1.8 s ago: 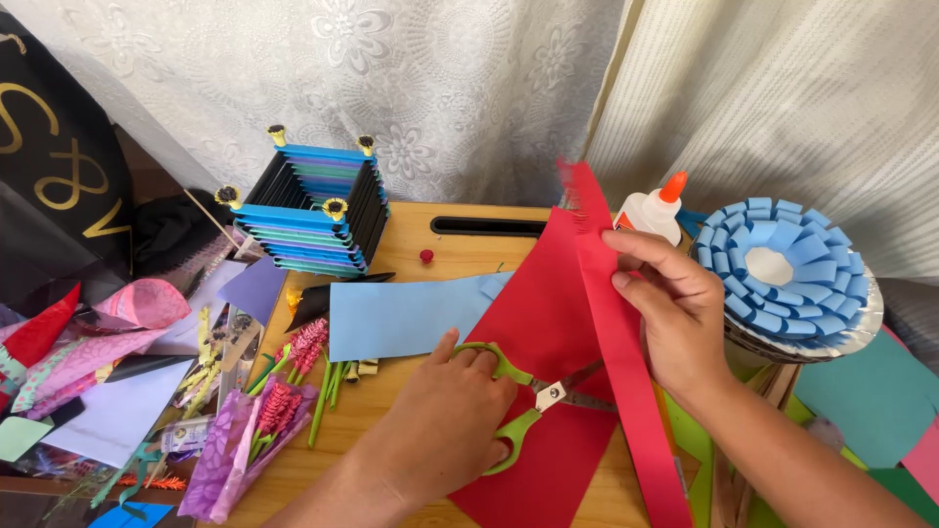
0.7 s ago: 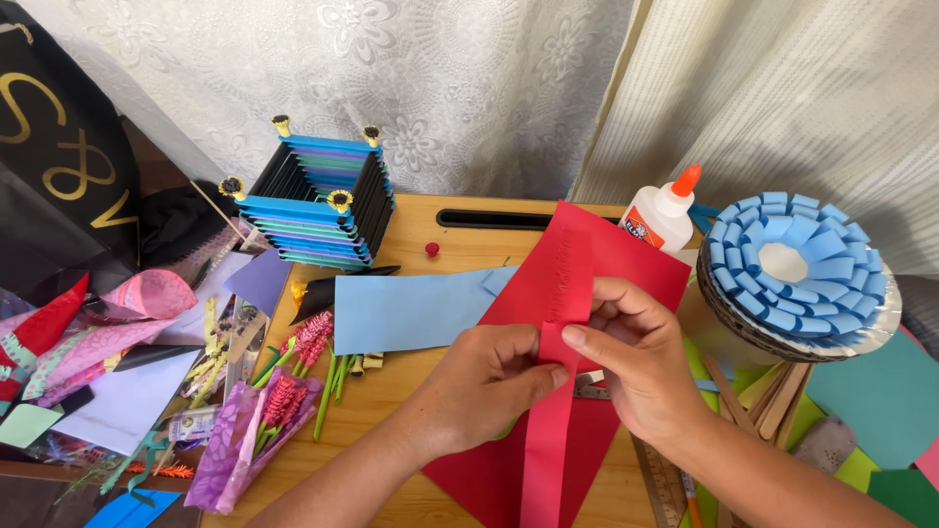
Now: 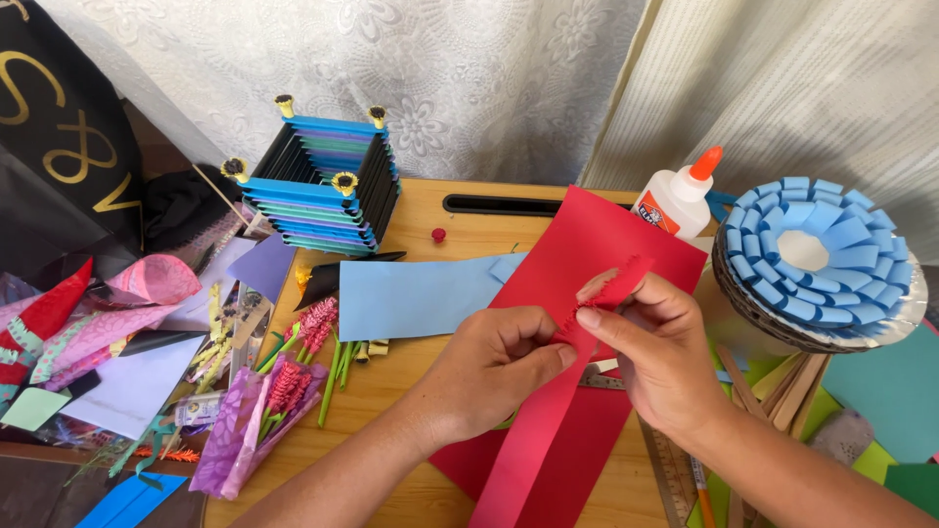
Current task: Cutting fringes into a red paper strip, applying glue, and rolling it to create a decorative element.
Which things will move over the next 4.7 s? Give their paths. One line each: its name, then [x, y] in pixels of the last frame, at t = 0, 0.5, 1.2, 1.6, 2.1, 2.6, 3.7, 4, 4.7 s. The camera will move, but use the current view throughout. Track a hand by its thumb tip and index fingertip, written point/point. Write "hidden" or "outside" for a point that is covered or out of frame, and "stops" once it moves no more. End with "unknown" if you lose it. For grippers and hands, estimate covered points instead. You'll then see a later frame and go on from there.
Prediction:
fringed red paper strip: [547, 396] [526, 395] [503, 396] [524, 400] [525, 394] [529, 397] [526, 403] [524, 400] [514, 414]
left hand: [571, 349]/[544, 374] [560, 341]/[543, 364] [546, 324]/[529, 348] [560, 342]/[544, 364] [557, 338]/[544, 356] [559, 340]/[541, 359] [561, 346]/[543, 365] [557, 340]/[539, 359] [559, 340]/[534, 359]
right hand: [583, 317]/[588, 294] [595, 307]/[592, 292] [615, 299]/[623, 283] [628, 272]/[636, 259] [624, 275]/[643, 268] [629, 286]/[637, 274] [627, 280]/[629, 265] [617, 291]/[612, 269] [612, 329]/[591, 333]

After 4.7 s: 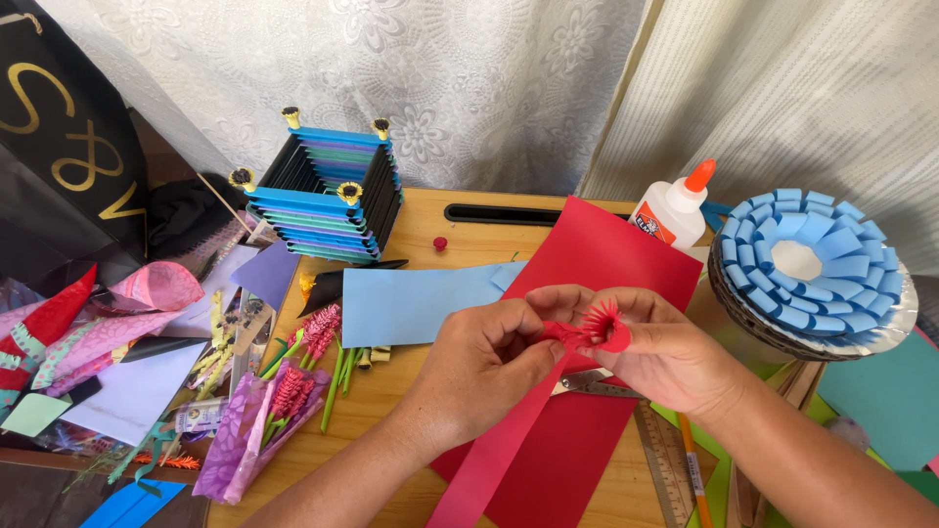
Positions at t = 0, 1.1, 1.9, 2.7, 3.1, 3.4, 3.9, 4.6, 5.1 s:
fringed red paper strip: [514, 418] [547, 391] [544, 357] [612, 389] [613, 385] [588, 398] [571, 355] [589, 389] [666, 349]
left hand: [558, 346]/[533, 364] [573, 357]/[568, 368] [557, 344]/[557, 358] [552, 324]/[545, 330] [523, 289]/[518, 303] [569, 322]/[567, 345] [563, 334]/[560, 342] [544, 318]/[536, 318] [550, 314]/[557, 319]
right hand: [609, 334]/[590, 338] [593, 300]/[579, 273] [595, 315]/[569, 291] [568, 332]/[546, 269] [538, 443]/[533, 267] [526, 377]/[522, 299] [574, 332]/[542, 297] [565, 317]/[567, 351] [571, 333]/[561, 298]

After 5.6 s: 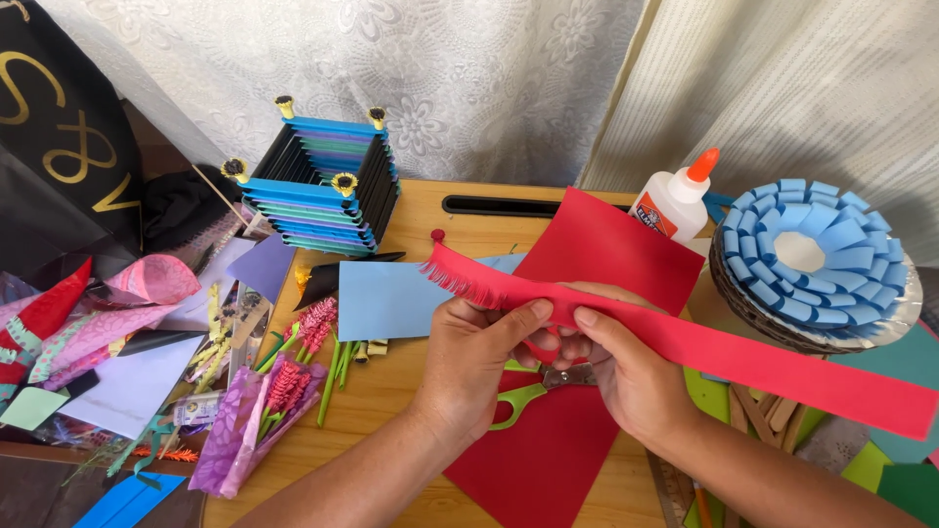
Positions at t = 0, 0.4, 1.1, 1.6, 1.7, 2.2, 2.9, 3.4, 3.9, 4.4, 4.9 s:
fringed red paper strip: [668, 337] [632, 297] [517, 224] [568, 269] [589, 302] [680, 349] [667, 328] [662, 312] [665, 308] [746, 254] [611, 323]
green-handled scissors: [550, 377] [550, 377] [550, 377] [550, 377] [550, 377] [550, 377] [550, 377] [550, 377] [550, 377] [550, 377] [565, 352]
left hand: [545, 306]/[551, 309] [513, 283]/[505, 278] [419, 224]/[416, 221] [488, 267]/[485, 262] [528, 291]/[530, 290] [550, 313]/[554, 316] [517, 275]/[518, 268] [513, 278]/[506, 280] [507, 268]/[499, 277] [544, 323]/[550, 317] [552, 365]/[538, 351]
right hand: [581, 310]/[551, 302] [631, 295]/[596, 263] [731, 237]/[699, 214] [621, 353]/[562, 268] [578, 359]/[557, 260] [576, 318]/[561, 286] [580, 309]/[571, 279] [590, 288]/[579, 273] [590, 287]/[582, 274] [694, 239]/[704, 226] [596, 411]/[550, 337]

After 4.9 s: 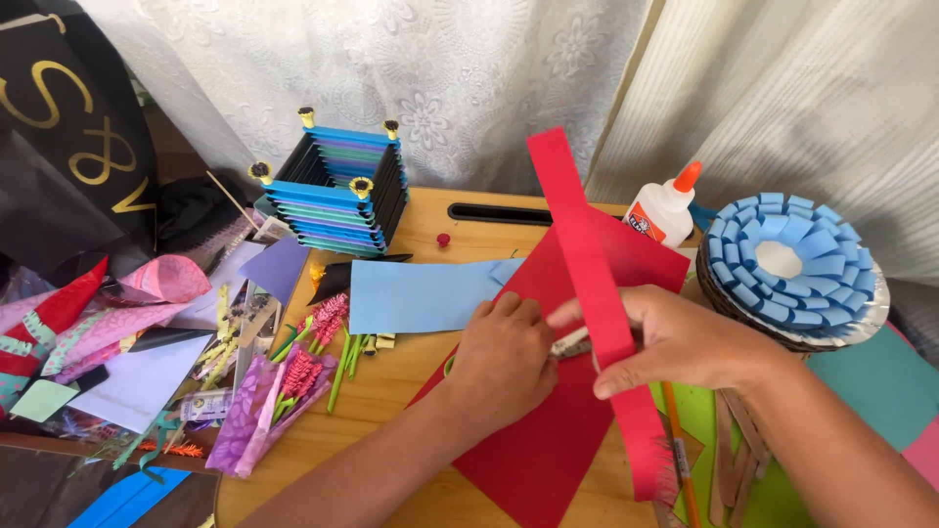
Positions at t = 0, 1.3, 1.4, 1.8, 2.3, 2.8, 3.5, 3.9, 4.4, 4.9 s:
fringed red paper strip: [605, 315] [576, 381] [585, 383] [595, 375] [608, 374] [602, 375] [603, 370] [622, 377] stops
green-handled scissors: [562, 346] hidden hidden hidden [502, 324] stops
white glue bottle with orange tip: [659, 214] [672, 213] [685, 211] [689, 216] [563, 199] [541, 295] [534, 235] [577, 279] [533, 244] [536, 174]
left hand: [549, 360]/[536, 347] [679, 257]/[644, 182] [686, 254]/[663, 192] [692, 233]/[679, 205] [566, 194]/[548, 168] [549, 305]/[530, 273] [518, 273]/[517, 234] [560, 283]/[552, 278] [522, 248]/[504, 241] [529, 171]/[495, 163]
right hand: [590, 394]/[549, 330] [588, 358]/[566, 340] [594, 360]/[575, 344] [608, 364]/[581, 350] [622, 355]/[607, 338] [600, 354]/[602, 341] [599, 363]/[592, 336] [608, 350]/[601, 325] [606, 364]/[600, 317] [608, 362]/[602, 300]

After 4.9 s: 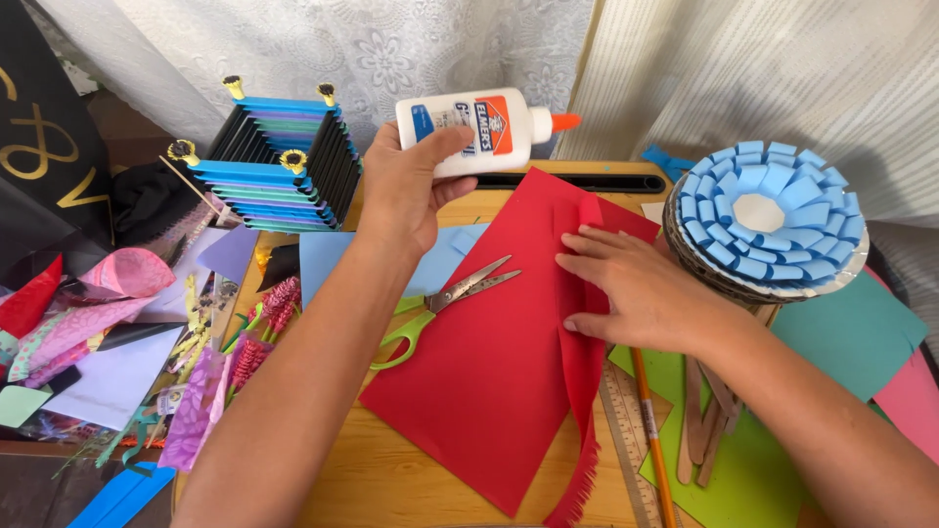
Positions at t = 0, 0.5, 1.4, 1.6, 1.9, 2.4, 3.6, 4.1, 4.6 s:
fringed red paper strip: [582, 345] [573, 340] [570, 326] [562, 336] [563, 323] [569, 297] [547, 304] [548, 299] [547, 280]
white glue bottle with orange tip: [469, 132] [553, 201] [549, 217] [533, 204] [522, 228] [523, 243] [525, 263] [488, 232] [413, 235]
left hand: [469, 130]/[436, 124] [536, 182]/[519, 193] [534, 202]/[516, 209] [516, 195]/[509, 196] [503, 220]/[501, 219] [505, 233]/[493, 232] [509, 252]/[495, 251] [485, 250]/[464, 215] [409, 226]/[413, 206]
right hand: [569, 328]/[563, 264] [564, 322]/[569, 298] [576, 426]/[563, 423] [555, 446]/[547, 398] [578, 433]/[568, 421] [594, 363]/[573, 364] [569, 417]/[532, 413] [579, 440]/[529, 421] [570, 455]/[525, 426]

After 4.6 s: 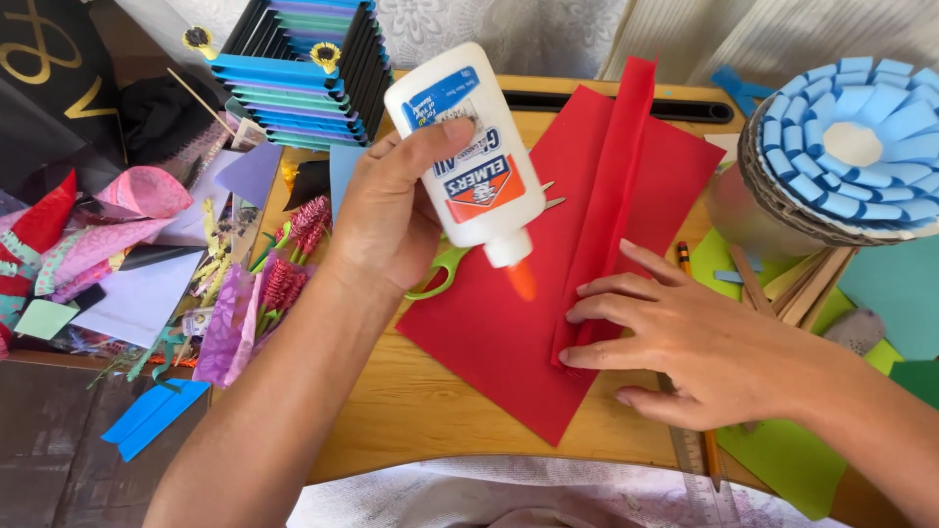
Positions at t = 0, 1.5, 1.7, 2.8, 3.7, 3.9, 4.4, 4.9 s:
fringed red paper strip: [606, 213] [611, 170] [610, 170] [571, 141] [582, 204] [582, 206] [579, 215] [573, 208]
white glue bottle with orange tip: [467, 150] [561, 246] [562, 247] [548, 223] [520, 202] [515, 197] [513, 197] [511, 182]
left hand: [465, 136]/[466, 116] [577, 290]/[585, 245] [578, 290]/[585, 250] [568, 268]/[572, 221] [538, 212]/[536, 189] [532, 207]/[531, 183] [530, 204]/[531, 183] [517, 162]/[529, 158]
right hand: [616, 398]/[570, 366] [610, 384]/[559, 354] [609, 385]/[563, 354] [597, 344]/[579, 332] [634, 339]/[561, 355] [614, 335]/[574, 329] [613, 318]/[576, 299] [632, 305]/[578, 288]

